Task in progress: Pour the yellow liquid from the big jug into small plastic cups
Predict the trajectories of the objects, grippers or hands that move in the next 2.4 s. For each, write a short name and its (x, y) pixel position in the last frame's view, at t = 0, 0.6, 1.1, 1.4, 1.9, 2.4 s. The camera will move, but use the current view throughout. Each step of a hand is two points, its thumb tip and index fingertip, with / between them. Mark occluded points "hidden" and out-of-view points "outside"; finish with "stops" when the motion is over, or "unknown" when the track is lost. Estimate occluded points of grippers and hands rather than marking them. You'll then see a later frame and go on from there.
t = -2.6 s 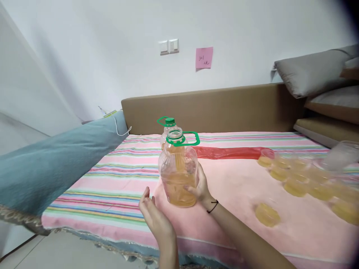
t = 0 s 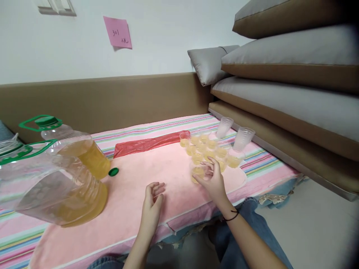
small clear plastic cup: (199, 173) (205, 172) (203, 172) (204, 167) stops
left hand: (163, 192)/(158, 185) (192, 184)/(187, 174) (207, 176)/(192, 163) (208, 171)/(194, 160) stops
right hand: (194, 174)/(207, 157) (204, 175)/(214, 160) (213, 181)/(210, 171) (212, 180)/(210, 166) (209, 179)/(211, 164) (209, 179)/(211, 164)

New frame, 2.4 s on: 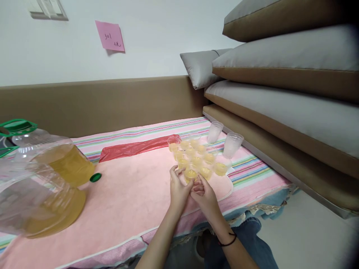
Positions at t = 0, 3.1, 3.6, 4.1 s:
small clear plastic cup: hidden (232, 142) (234, 141) (211, 130)
right hand: (191, 190)/(196, 173) (231, 139)/(241, 128) (233, 137)/(243, 124) (212, 135)/(221, 110)

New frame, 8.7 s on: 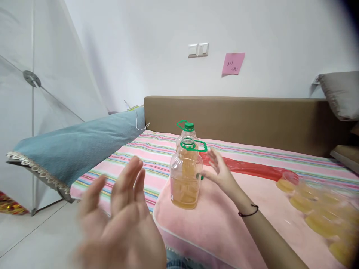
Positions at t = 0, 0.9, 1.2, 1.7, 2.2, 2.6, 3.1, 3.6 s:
big uncapped clear plastic jug with green handle: (186, 177) (200, 171) (260, 208) hidden outside outside outside outside
right hand: (199, 172)/(209, 147) (197, 186)/(210, 159) (264, 235)/(268, 174) outside outside outside outside outside

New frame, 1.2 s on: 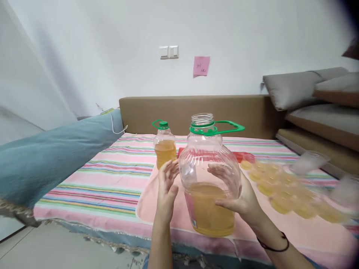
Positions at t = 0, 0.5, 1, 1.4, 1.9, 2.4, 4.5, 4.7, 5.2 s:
big uncapped clear plastic jug with green handle: (210, 183) outside outside outside outside outside outside outside outside
left hand: (174, 185)/(171, 163) (292, 254)/(253, 181) (320, 265)/(290, 221) (307, 254)/(291, 234) (300, 248)/(287, 233) (291, 242)/(285, 234) (287, 232)/(286, 228) (286, 231)/(287, 229) (284, 229)/(287, 226)
right hand: (214, 202)/(221, 158) outside/(336, 206) outside/(354, 233) outside/(328, 228) outside/(321, 225) outside/(313, 222) unknown

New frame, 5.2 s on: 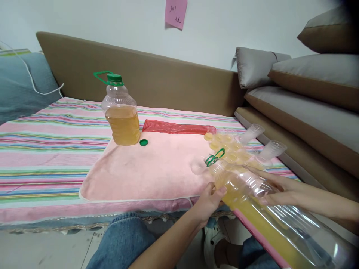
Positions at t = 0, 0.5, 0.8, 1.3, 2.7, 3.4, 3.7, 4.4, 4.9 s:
big uncapped clear plastic jug with green handle: (276, 217) (276, 215) (276, 215) (277, 215) (278, 214) (273, 214) (259, 211) (159, 144) (108, 138)
left hand: (226, 186)/(228, 182) (225, 185)/(229, 183) (226, 185)/(228, 183) (226, 185)/(229, 182) (226, 185)/(228, 183) (223, 181)/(224, 180) (222, 177)/(217, 172) (91, 157)/(98, 162) (46, 172)/(54, 178)

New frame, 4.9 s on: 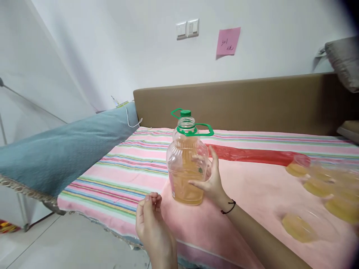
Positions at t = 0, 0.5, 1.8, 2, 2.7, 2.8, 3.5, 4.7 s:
big uncapped clear plastic jug with green handle: (187, 165) (186, 166) (194, 160) stops
small clear plastic cup: (303, 225) (303, 225) (309, 212) (310, 212) (305, 178) (297, 169) (286, 155) (286, 155)
left hand: (149, 195)/(152, 200) (162, 192)/(165, 195) (319, 223)/(285, 186) (320, 223)/(286, 186) (312, 173)/(277, 152) (306, 167)/(275, 147) (296, 158)/(272, 142) (293, 160)/(270, 142)
right hand: (188, 182)/(210, 147) (187, 188)/(205, 149) (357, 252)/(342, 239) (357, 241)/(339, 224) (334, 200)/(321, 186) (333, 203)/(318, 190) (318, 211)/(307, 193) (317, 213)/(304, 197)

